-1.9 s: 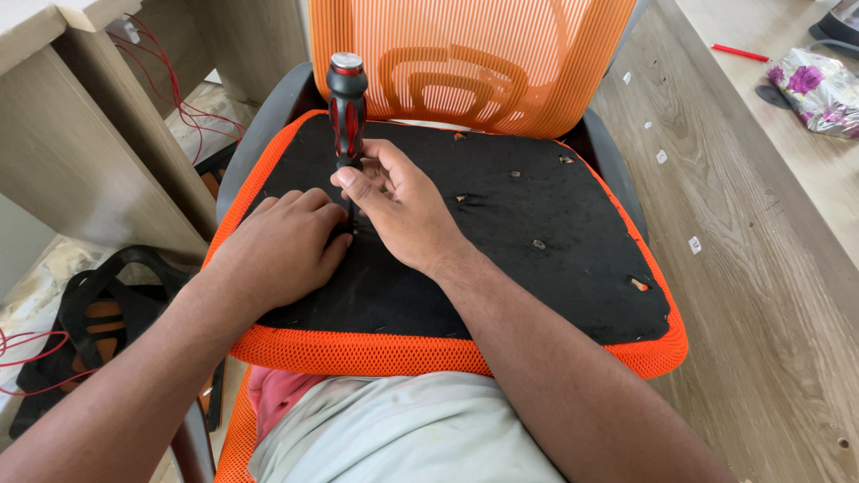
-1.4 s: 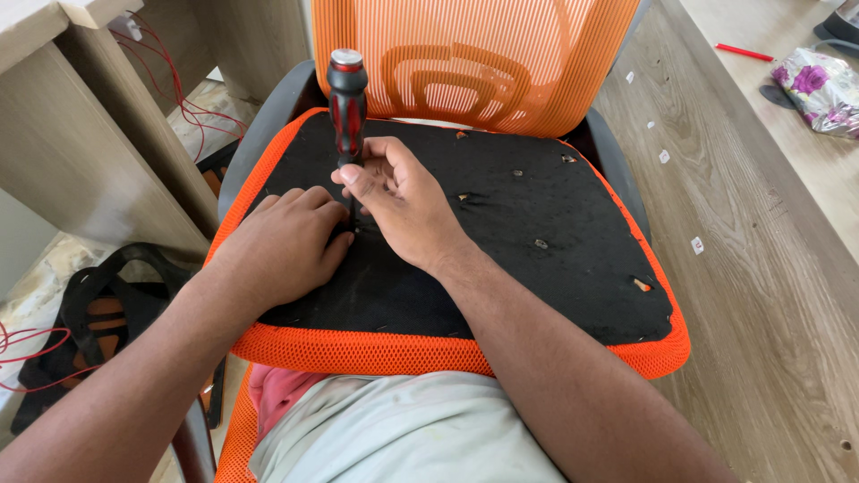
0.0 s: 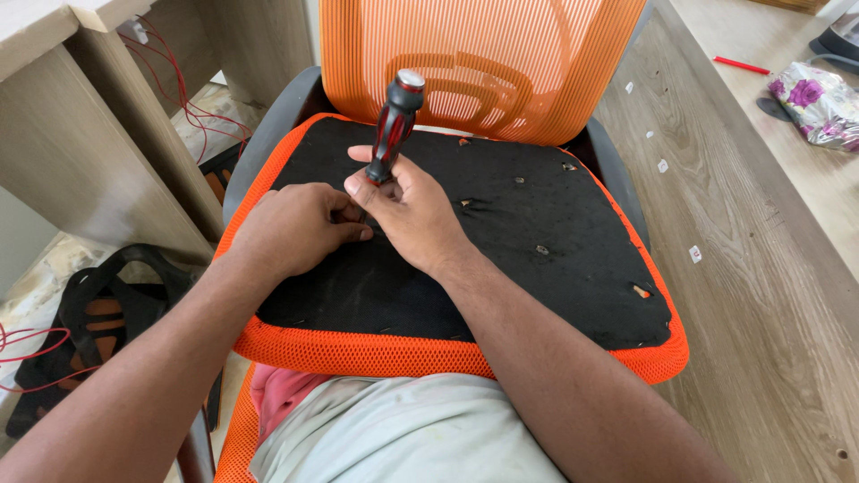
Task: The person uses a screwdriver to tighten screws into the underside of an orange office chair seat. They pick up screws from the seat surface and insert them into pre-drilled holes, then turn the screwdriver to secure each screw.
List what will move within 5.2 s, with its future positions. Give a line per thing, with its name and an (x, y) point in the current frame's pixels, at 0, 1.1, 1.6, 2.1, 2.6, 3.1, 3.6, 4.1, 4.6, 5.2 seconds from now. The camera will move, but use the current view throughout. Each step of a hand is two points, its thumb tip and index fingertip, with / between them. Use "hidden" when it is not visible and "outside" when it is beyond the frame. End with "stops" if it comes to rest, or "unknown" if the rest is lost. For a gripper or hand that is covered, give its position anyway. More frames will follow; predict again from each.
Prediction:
red and black screwdriver: (385, 154) (357, 144) (355, 140) (353, 142) (340, 144) (358, 135) (382, 127) (389, 131) (379, 136) (370, 138)
left hand: (369, 235)/(351, 226) (366, 235)/(346, 229) (365, 234)/(348, 228) (367, 228)/(348, 220) (369, 225)/(354, 212) (367, 234)/(348, 229) (367, 237)/(344, 228) (336, 223)/(349, 211) (365, 238)/(344, 229) (367, 233)/(356, 226)
right hand: (352, 185)/(355, 155) (348, 193)/(349, 179) (352, 193)/(341, 180) (349, 193)/(343, 187) (344, 194)/(341, 189) (356, 184)/(352, 180) (359, 179)/(354, 178) (368, 180)/(363, 177) (363, 185)/(357, 182) (360, 194)/(356, 178)

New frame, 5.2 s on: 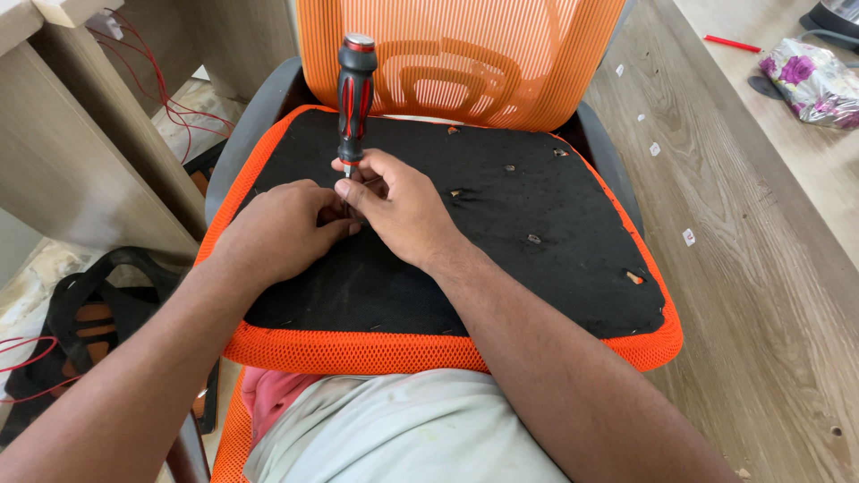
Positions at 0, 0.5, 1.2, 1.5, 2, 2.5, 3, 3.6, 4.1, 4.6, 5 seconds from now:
red and black screwdriver: (352, 130) (353, 130) (344, 129) (354, 135) (334, 128) (335, 128) (343, 130) (345, 129) (359, 123) (358, 133) (357, 125)
left hand: (353, 228)/(342, 221) (356, 222)/(341, 214) (352, 210)/(345, 205) (355, 214)/(338, 204) (342, 201)/(342, 196) (347, 204)/(345, 200) (356, 212)/(350, 204) (356, 218)/(350, 201) (349, 225)/(342, 200) (326, 219)/(333, 203) (316, 212)/(322, 199)
right hand: (343, 188)/(340, 172) (341, 182)/(336, 177) (337, 182)/(328, 174) (334, 181)/(328, 172) (331, 184)/(323, 159) (337, 188)/(327, 169) (340, 182)/(326, 172) (340, 177)/(330, 175) (353, 174)/(340, 179) (338, 186)/(351, 191) (343, 182)/(336, 181)

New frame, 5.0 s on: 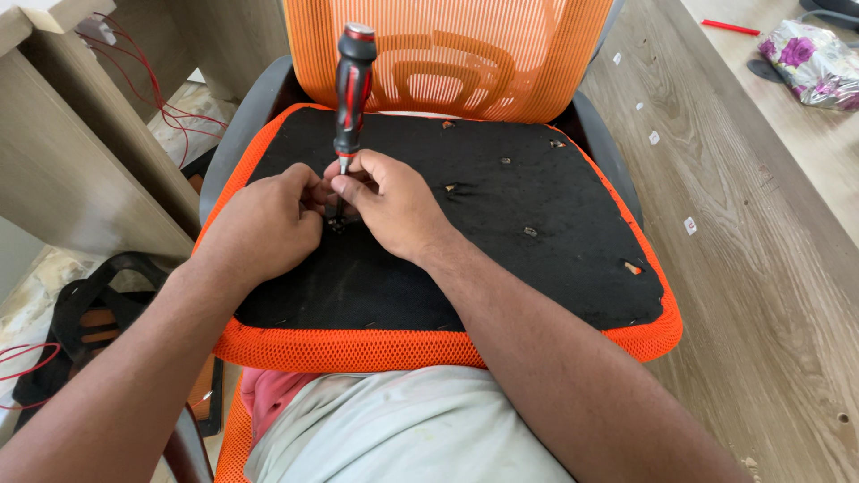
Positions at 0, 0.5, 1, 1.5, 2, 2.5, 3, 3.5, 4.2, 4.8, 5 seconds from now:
red and black screwdriver: (348, 122) (346, 125) (340, 128) (337, 120) (461, 101) (550, 117) (542, 122) (517, 119) (519, 126) stops
left hand: (310, 212)/(316, 198) (332, 237)/(320, 220) (338, 236)/(327, 217) (339, 236)/(324, 220) (341, 234)/(339, 221) (472, 233)/(464, 217) (416, 183)/(405, 175) (318, 149)/(281, 127) (297, 178)/(224, 161) (289, 174)/(251, 181) (289, 168)/(245, 171)
right hand: (335, 180)/(328, 180) (329, 182)/(333, 186) (324, 189)/(325, 177) (337, 179)/(325, 180) (453, 150)/(441, 150) (538, 168)/(526, 171) (534, 169)/(522, 170) (522, 167)/(509, 169) (529, 174)/(515, 180) stops

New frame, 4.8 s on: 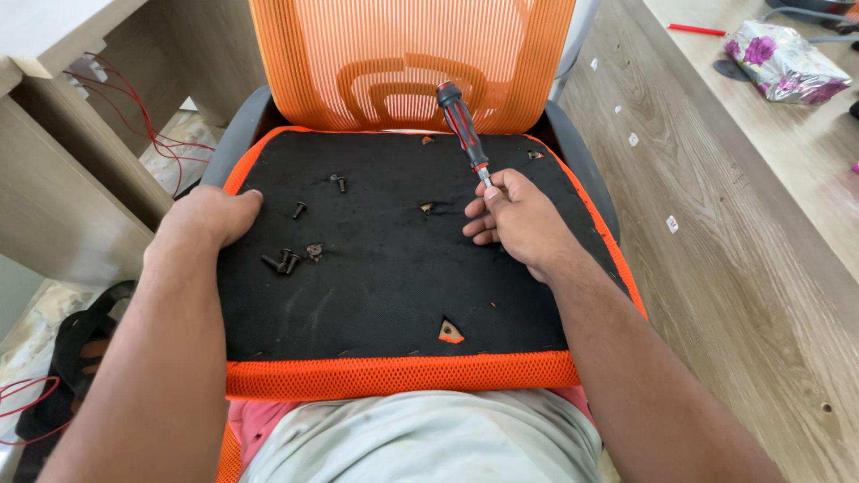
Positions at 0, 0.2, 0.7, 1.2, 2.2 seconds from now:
red and black screwdriver: (471, 145) (476, 142) (471, 139) (487, 96) (492, 129)
orange chair seat with black underside: (409, 252) (408, 251) (407, 248) (404, 234) (404, 251)
left hand: (256, 198)/(221, 207) (256, 193)/(215, 197) (265, 168)/(200, 172) (248, 168)/(187, 180) (323, 188)/(269, 167)
right hand: (490, 186)/(476, 196) (493, 183)/(477, 193) (486, 182)/(472, 190) (509, 130)/(500, 140) (512, 169)/(502, 176)

